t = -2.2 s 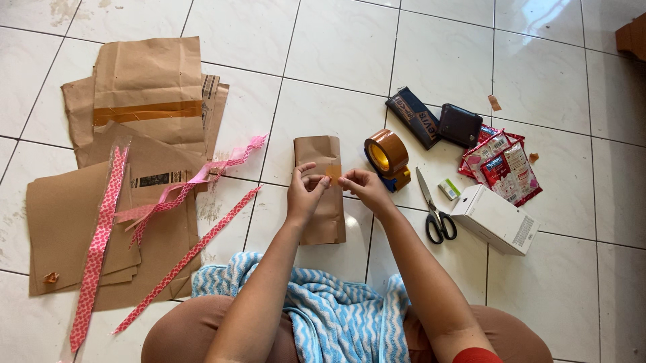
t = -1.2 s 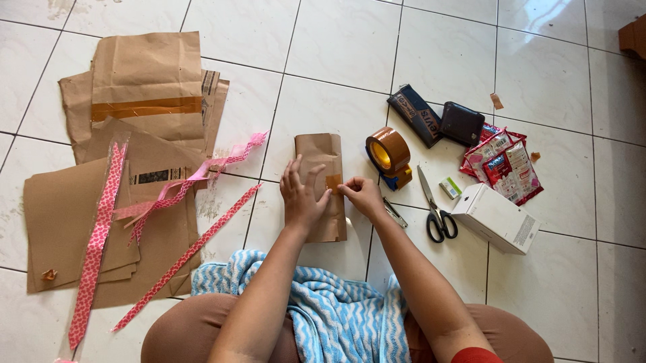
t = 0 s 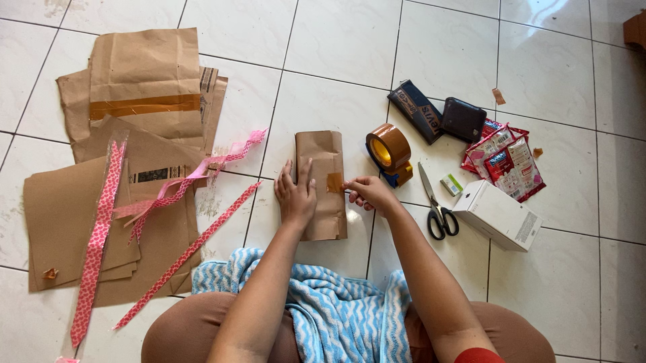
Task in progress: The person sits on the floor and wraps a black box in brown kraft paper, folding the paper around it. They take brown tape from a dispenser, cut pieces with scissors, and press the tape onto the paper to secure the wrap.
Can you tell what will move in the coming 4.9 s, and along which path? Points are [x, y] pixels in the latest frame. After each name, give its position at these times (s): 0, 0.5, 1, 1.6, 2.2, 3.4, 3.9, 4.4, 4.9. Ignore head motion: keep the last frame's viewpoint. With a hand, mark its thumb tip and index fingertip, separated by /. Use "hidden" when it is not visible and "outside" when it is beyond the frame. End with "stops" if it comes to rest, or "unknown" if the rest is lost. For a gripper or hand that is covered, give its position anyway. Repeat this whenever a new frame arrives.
left hand: [313, 180]/[309, 158] [328, 185]/[311, 158] [328, 188]/[312, 158] [316, 179]/[305, 157] [325, 181]/[311, 156] [337, 190]/[311, 158] [335, 198]/[311, 158] stops
right hand: [346, 183]/[345, 191] [347, 182]/[344, 190] [349, 182]/[346, 191] [341, 185]/[344, 191] [341, 183]/[348, 190] [345, 183]/[350, 186] [336, 176]/[356, 171] [328, 191]/[353, 166] [336, 196]/[351, 172]

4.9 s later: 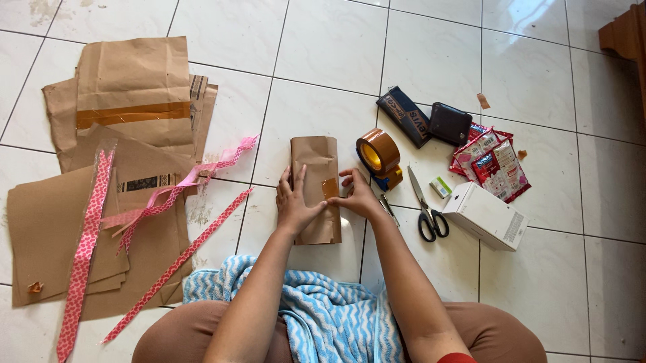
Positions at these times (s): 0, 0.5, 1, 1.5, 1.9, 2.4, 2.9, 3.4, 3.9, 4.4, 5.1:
brown tape roll in dispenser: [380, 157] [380, 157] [380, 157] [380, 157] [369, 147] [372, 158] [390, 164] [381, 162] [379, 161] [383, 159] [365, 146]
left hand: [326, 206]/[303, 164] [337, 214]/[341, 188] [337, 210]/[336, 182] [354, 198]/[369, 160] [392, 170]/[388, 167] [383, 182]/[396, 158] [394, 185]/[400, 153] [386, 185]/[392, 152] [380, 178]/[386, 147] [389, 176]/[388, 144] [394, 166]/[398, 157]
right hand: [328, 201]/[343, 177] [367, 163]/[366, 154] [410, 182]/[413, 176] [396, 177]/[389, 184] [400, 177]/[390, 181] [391, 168]/[397, 175] [411, 170]/[415, 177] [412, 168]/[399, 161] [403, 162]/[391, 155] [411, 164]/[403, 163] [425, 161]/[418, 167]

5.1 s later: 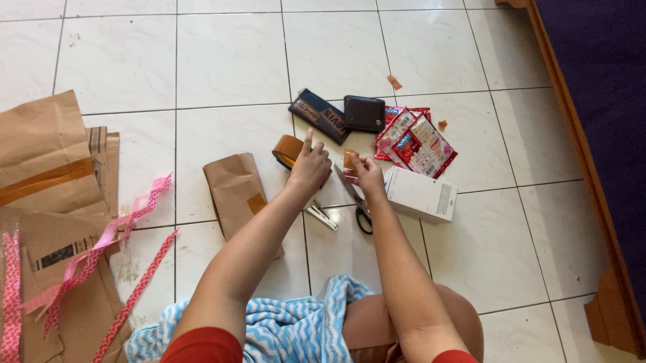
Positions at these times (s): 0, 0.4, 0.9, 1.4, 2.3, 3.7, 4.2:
piece of brown tape: [349, 159] [311, 173] [269, 238] [242, 239] [238, 216] [250, 220] [264, 239]
left hand: [323, 168]/[326, 157] [294, 165]/[319, 187] [260, 233]/[261, 237] [230, 243]/[225, 236] [238, 234]/[221, 220] [259, 239]/[254, 220] [274, 253]/[275, 236]
right hand: [353, 154]/[351, 161] [313, 170]/[323, 163] [278, 249]/[269, 217] [246, 238]/[250, 232] [245, 242]/[259, 232] [267, 251]/[265, 246] [277, 262]/[280, 252]

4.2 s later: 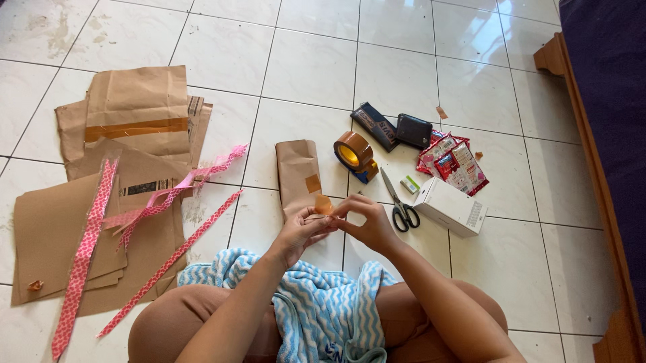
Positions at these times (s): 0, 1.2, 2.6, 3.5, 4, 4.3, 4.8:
black-handled scissors: [397, 203] [396, 200] [341, 230] [337, 228] [338, 226] [334, 215] [343, 215]
left hand: [329, 217]/[327, 209] [330, 209]/[327, 210] [310, 202]/[312, 207] [308, 204]/[308, 205] [308, 200]/[306, 202] [298, 196]/[303, 199] [312, 196]/[314, 200]
right hand: [333, 223]/[337, 215] [402, 217]/[410, 205] [349, 263]/[336, 232] [342, 248]/[331, 232] [341, 246]/[332, 229] [342, 241]/[339, 214] [343, 235]/[340, 214]

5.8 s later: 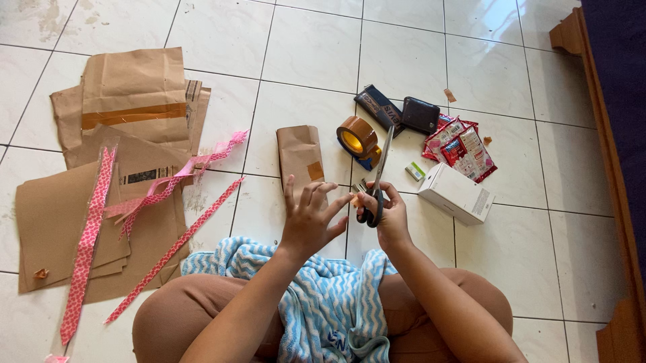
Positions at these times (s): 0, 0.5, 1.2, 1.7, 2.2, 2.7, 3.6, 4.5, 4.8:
black-handled scissors: [378, 184] [370, 182] [341, 203] [332, 214] [335, 212] [334, 212] [329, 209] [332, 209] [355, 192]
piece of brown tape: [355, 202] [348, 204] [319, 181] [309, 179] [308, 178] [308, 179] [309, 183] [315, 189] [323, 194]
left hand: [346, 217]/[351, 194] [318, 188]/[325, 182] [315, 184]/[301, 161] [308, 182]/[289, 161] [307, 182]/[289, 164] [307, 183]/[292, 162] [312, 187]/[314, 172] [319, 195]/[316, 186] [325, 199]/[323, 185]
right hand: [363, 195]/[369, 185] [358, 206]/[364, 189] [343, 221]/[336, 206] [335, 234]/[332, 216] [336, 231]/[335, 217] [335, 232]/[335, 219] [353, 230]/[330, 221] [348, 230]/[333, 220] [377, 212]/[355, 201]

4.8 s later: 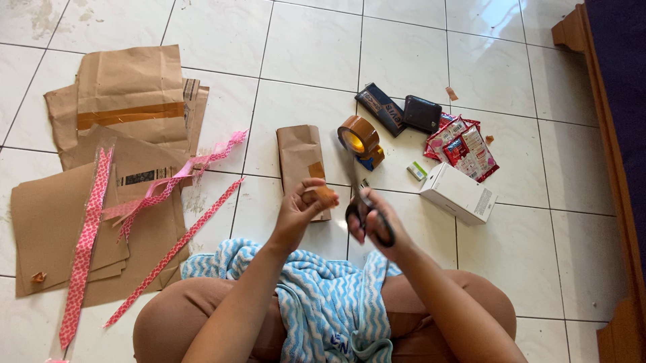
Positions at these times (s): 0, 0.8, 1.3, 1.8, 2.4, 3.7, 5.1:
black-handled scissors: [359, 197] [399, 192] [405, 188] stops
piece of brown tape: [325, 196] [325, 190] [336, 203] [341, 208] [336, 201] [334, 197] [342, 210]
left hand: [327, 200]/[324, 186] [327, 198]/[330, 192] [337, 208]/[338, 205] [343, 209]/[343, 198] [335, 201]/[334, 180] [326, 195]/[342, 195] [342, 213]/[347, 203]
right hand: [380, 215]/[358, 203] [392, 204]/[402, 193] [347, 209]/[349, 207] [368, 192]/[369, 192] [351, 200]/[353, 192] [350, 200]/[346, 184] [348, 201]/[346, 194]

